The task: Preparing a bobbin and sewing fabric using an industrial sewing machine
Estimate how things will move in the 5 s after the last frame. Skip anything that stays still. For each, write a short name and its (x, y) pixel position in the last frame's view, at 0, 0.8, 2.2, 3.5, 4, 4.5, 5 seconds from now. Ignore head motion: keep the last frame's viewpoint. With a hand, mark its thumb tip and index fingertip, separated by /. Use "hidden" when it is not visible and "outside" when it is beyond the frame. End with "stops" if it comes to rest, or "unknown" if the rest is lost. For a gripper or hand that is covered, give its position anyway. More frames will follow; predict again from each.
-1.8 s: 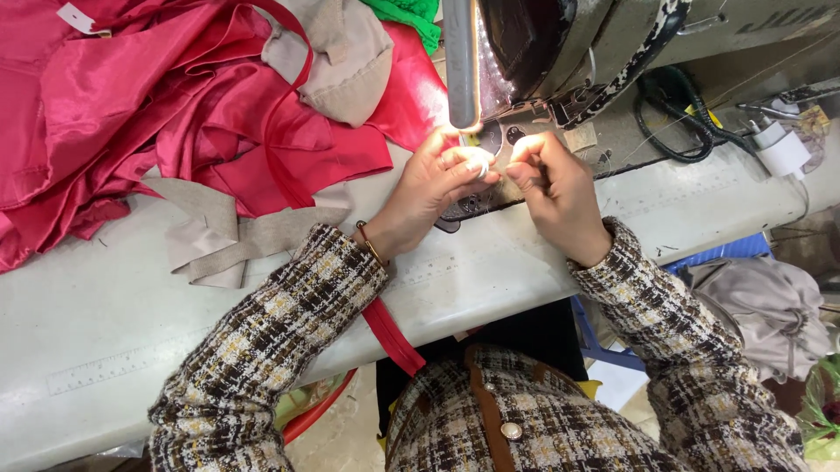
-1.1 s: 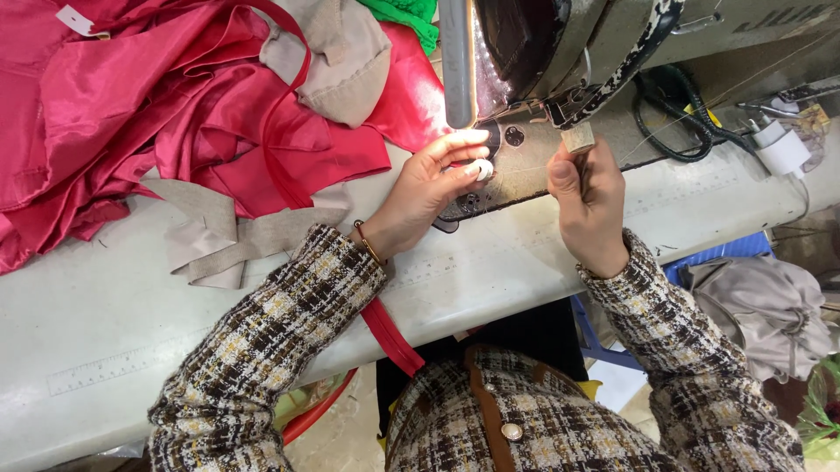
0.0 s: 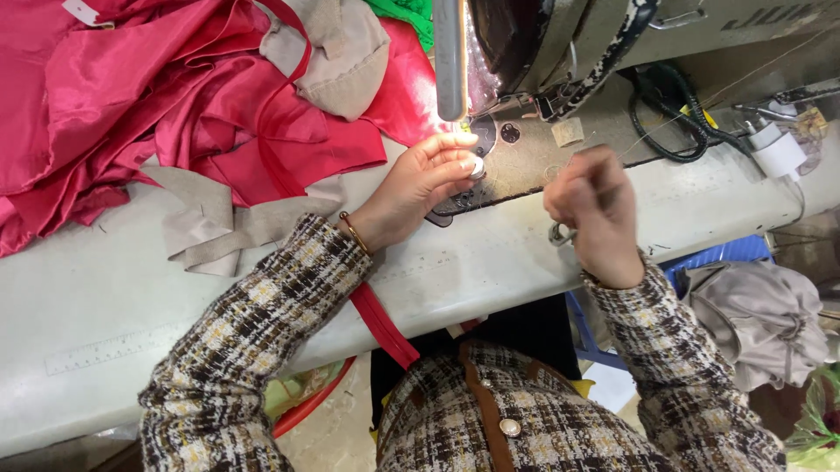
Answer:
silver metal bobbin: (474, 165) (526, 195) stops
metal bobbin case: hidden hidden (486, 196) (427, 193) (368, 144) (403, 210) (180, 319)
silver thread snips: (563, 228) (662, 238) (603, 244) (699, 263) stops
left hand: (474, 165)/(476, 140) (461, 214)/(473, 193) (480, 199)/(490, 173) (415, 186)/(427, 181) (353, 145)/(369, 139) (391, 213)/(393, 209) (170, 351)/(174, 305)
right hand: (568, 175)/(572, 173) (601, 190)/(609, 179) (532, 208)/(533, 206) (498, 228)/(471, 198) (619, 210)/(619, 183) (594, 179)/(617, 131) (555, 204)/(545, 169)

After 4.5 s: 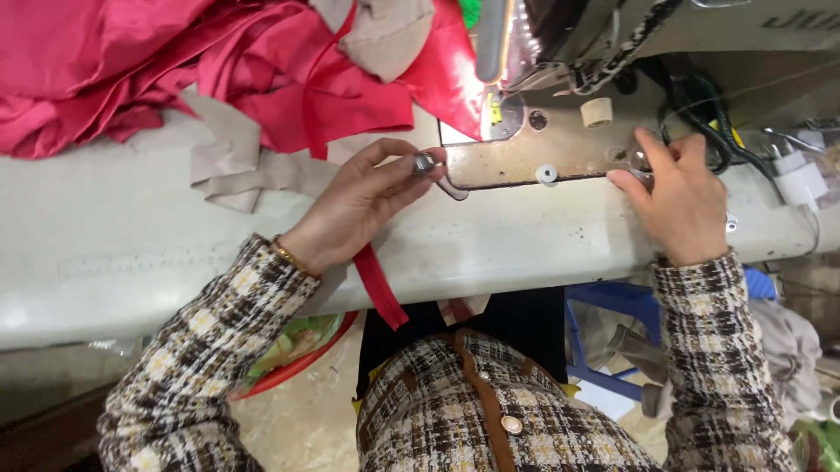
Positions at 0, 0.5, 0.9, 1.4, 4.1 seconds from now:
metal bobbin case: (424, 163) (196, 231) (288, 364) hidden hidden
left hand: (413, 163)/(415, 160) (183, 258)/(192, 217) (278, 380)/(289, 360) (427, 288)/(448, 273) unknown
right hand: (612, 176)/(643, 131) (571, 191)/(567, 155) (558, 166)/(543, 153) (576, 83)/(576, 87) (618, 197)/(622, 180)

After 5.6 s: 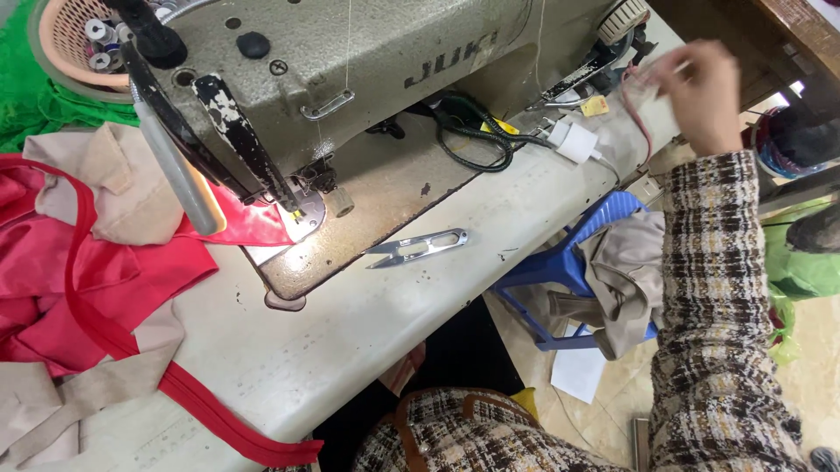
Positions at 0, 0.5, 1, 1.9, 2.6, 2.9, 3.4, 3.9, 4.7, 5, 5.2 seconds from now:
small yellow packet tangled with thread: (595, 106) (604, 112) (613, 117) (618, 120) (667, 39) (565, 112) (550, 157) (539, 191) (405, 169) (393, 177) (399, 186)
white phone charger: (574, 140) (574, 140) (574, 140) (574, 140) (574, 140) (573, 144) (571, 151) (601, 149) (674, 165) (745, 169) (642, 191)
right hand: (661, 68)/(658, 66) (589, 112)/(606, 108) (615, 110)/(623, 107) (613, 126)/(617, 121) (663, 38)/(672, 25) (558, 131)/(568, 87) (559, 171)/(585, 145) (604, 167)/(590, 134) (679, 170)/(681, 149) (777, 167)/(730, 149) (652, 199)/(635, 169)

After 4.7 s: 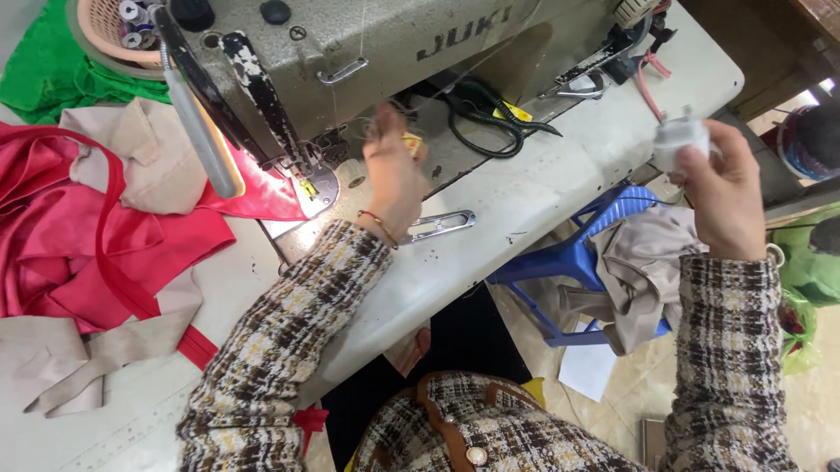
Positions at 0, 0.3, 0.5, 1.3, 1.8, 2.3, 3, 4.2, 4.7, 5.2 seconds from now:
silver thread snips: (437, 226) (437, 226) (437, 226) (437, 226) (437, 226) (386, 239) (362, 249) stops
small yellow packet tangled with thread: (412, 144) (401, 153) (406, 162) (428, 200) (363, 240) (327, 264) (209, 321) (110, 310) (183, 316) (201, 317)
white phone charger: (681, 143) (751, 143) (645, 166) (730, 238) (676, 254) stops
left hand: (387, 117)/(389, 127) (366, 152)/(388, 155) (495, 155)/(511, 164) (444, 196)/(441, 221) (363, 201)/(371, 223) (324, 224)/(335, 242) (204, 271)/(219, 295) (123, 262)/(128, 289) (201, 267)/(204, 289) (220, 267)/(234, 288)
right hand: (687, 148)/(689, 128) (785, 142)/(739, 126) (656, 175)/(640, 146) (709, 249)/(719, 242) (689, 185)/(711, 184) (415, 233)/(411, 209) (387, 217)/(369, 179) (592, 46)/(599, 72) (521, 120)/(535, 92) (400, 195)/(409, 193)

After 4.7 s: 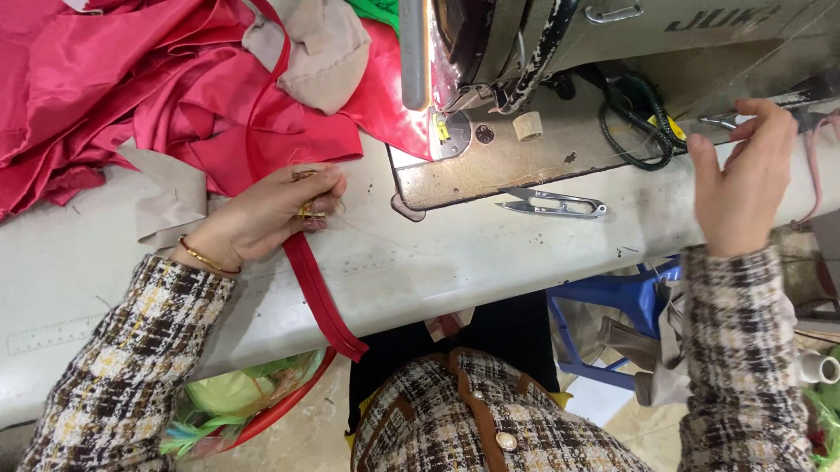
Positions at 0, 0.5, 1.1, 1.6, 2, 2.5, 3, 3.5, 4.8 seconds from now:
small yellow packet tangled with thread: (310, 210) (328, 216) (357, 173) (413, 211) (441, 224) (418, 209) (407, 211) (382, 168) (326, 154)
left hand: (340, 171)/(336, 192) (360, 176)/(363, 201) (372, 132)/(365, 149) (414, 169)/(426, 189) (470, 193)/(476, 210) (448, 172)/(457, 191) (437, 178)/(449, 195) (413, 163)/(417, 174) (357, 145)/(370, 164)
right hand: (700, 136)/(734, 111) (538, 170)/(547, 171) (734, 143)/(739, 156) (513, 217)/(524, 212) (481, 195)/(449, 171) (505, 178)/(497, 166) (521, 167)/(512, 180) (669, 117)/(658, 133) (720, 108)/(723, 129)

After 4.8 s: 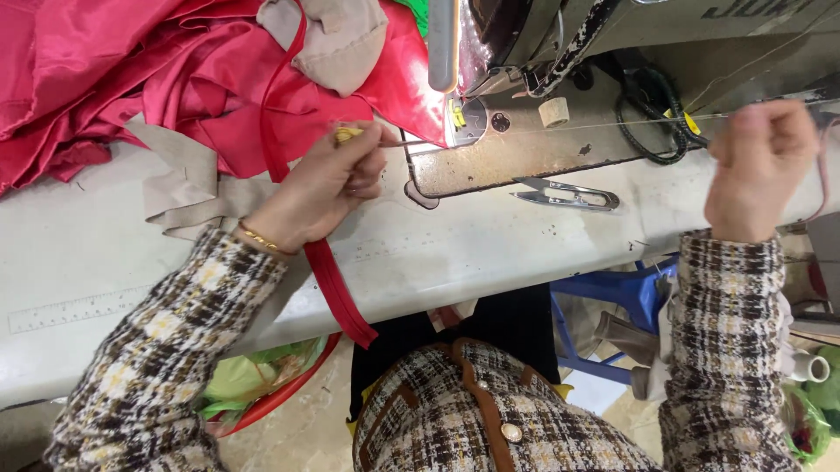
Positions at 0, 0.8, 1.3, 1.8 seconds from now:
silver thread snips: (567, 195) (567, 195) (562, 177) (553, 141)
small yellow packet tangled with thread: (346, 134) (244, 141) (468, 150) (459, 161)
left hand: (379, 126)/(391, 146) (278, 142)/(295, 153) (460, 151)/(467, 139) (463, 170)/(466, 163)
right hand: (745, 103)/(746, 125) (713, 123)/(715, 126) (537, 198)/(544, 180) (512, 165)/(537, 159)

